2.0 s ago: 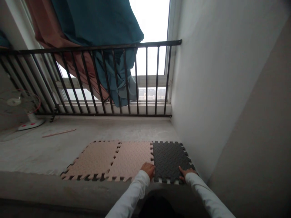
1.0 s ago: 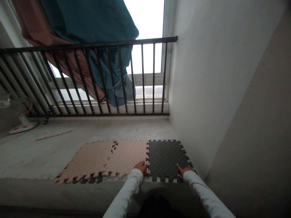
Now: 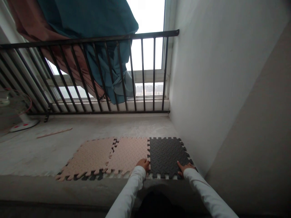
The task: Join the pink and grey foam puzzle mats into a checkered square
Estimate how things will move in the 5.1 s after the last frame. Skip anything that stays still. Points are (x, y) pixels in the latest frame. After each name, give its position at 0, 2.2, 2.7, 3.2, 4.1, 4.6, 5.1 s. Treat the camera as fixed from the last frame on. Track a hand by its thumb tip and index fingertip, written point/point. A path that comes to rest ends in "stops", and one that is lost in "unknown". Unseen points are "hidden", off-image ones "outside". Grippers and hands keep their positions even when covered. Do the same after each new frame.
pink foam puzzle mat: (88, 157) (88, 157) (91, 156) (89, 156) (125, 136) (158, 141) (158, 140)
right hand: (179, 173)/(177, 162) (181, 174)/(178, 162) (181, 172)/(178, 162) (180, 171)/(177, 161) (180, 173)/(178, 161) (181, 175)/(178, 162) (157, 153)/(164, 145)

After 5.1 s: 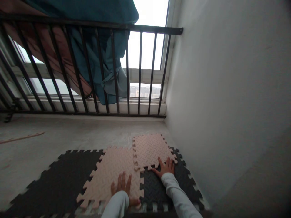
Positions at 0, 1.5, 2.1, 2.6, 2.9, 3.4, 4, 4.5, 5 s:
pink foam puzzle mat: (153, 151) (158, 137) stops
dark grey foam puzzle mat: (61, 181) (61, 181) (61, 181) (61, 181) (61, 181) (61, 182) (56, 170) (96, 138) (124, 137)
left hand: (137, 204)/(130, 175) (133, 207)/(130, 175) (132, 208)/(130, 175) (136, 204)/(131, 174) (139, 201)/(132, 173) (77, 217)/(79, 202) (37, 197)/(44, 184) (102, 143)/(103, 140) (137, 144)/(137, 142)
right hand: (152, 169)/(160, 157) (156, 149)/(162, 144) (145, 149)/(150, 141) (141, 156)/(146, 148) (143, 168)/(148, 158) (151, 187)/(154, 174) (162, 179)/(161, 168) (167, 169)/(168, 161) (168, 169)/(168, 162)

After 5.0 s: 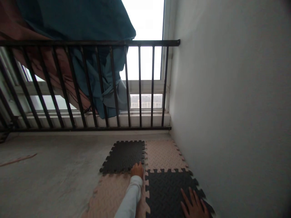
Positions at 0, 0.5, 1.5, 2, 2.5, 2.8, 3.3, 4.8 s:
left hand: (140, 166)/(140, 162) (146, 168)/(145, 166) (146, 170)/(145, 166) (145, 172)/(145, 165) (134, 177)/(132, 166) (124, 174)/(119, 166) (120, 175)/(116, 168) (119, 175)/(112, 168)
right hand: (182, 202)/(181, 190) (182, 202)/(181, 190) (182, 203)/(181, 191) (182, 203)/(181, 190) (183, 202)/(182, 191) (183, 203)/(182, 190) (183, 203)/(182, 191) (143, 152)/(145, 147)

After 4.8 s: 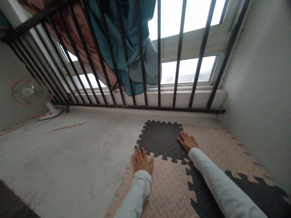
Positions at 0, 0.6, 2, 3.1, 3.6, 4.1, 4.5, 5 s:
pink foam puzzle mat: (156, 191) (156, 191) (156, 191) (156, 191) (156, 191) (156, 191) (156, 191) (147, 213)
dark grey foam puzzle mat: (162, 140) (162, 140) (162, 140) (162, 140) (162, 140) (162, 140) (162, 140) (157, 145)
dark grey foam puzzle mat: (241, 203) (241, 203) (241, 203) (241, 203) (241, 203) (241, 203) (241, 203) outside
right hand: (178, 138)/(180, 132) (177, 132)/(183, 127) (182, 138)/(184, 149) (149, 142)/(154, 152) (188, 149)/(190, 166) unknown

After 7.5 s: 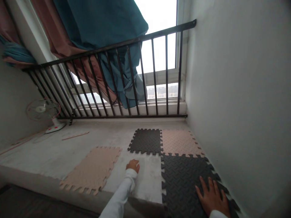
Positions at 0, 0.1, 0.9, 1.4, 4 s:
dark grey foam puzzle mat: (145, 141) (145, 141) (145, 141) (145, 141) (97, 161)
left hand: (137, 165)/(138, 162) (146, 162)/(146, 159) (161, 154)/(160, 151) (159, 149)/(159, 149) (167, 139)/(166, 140)

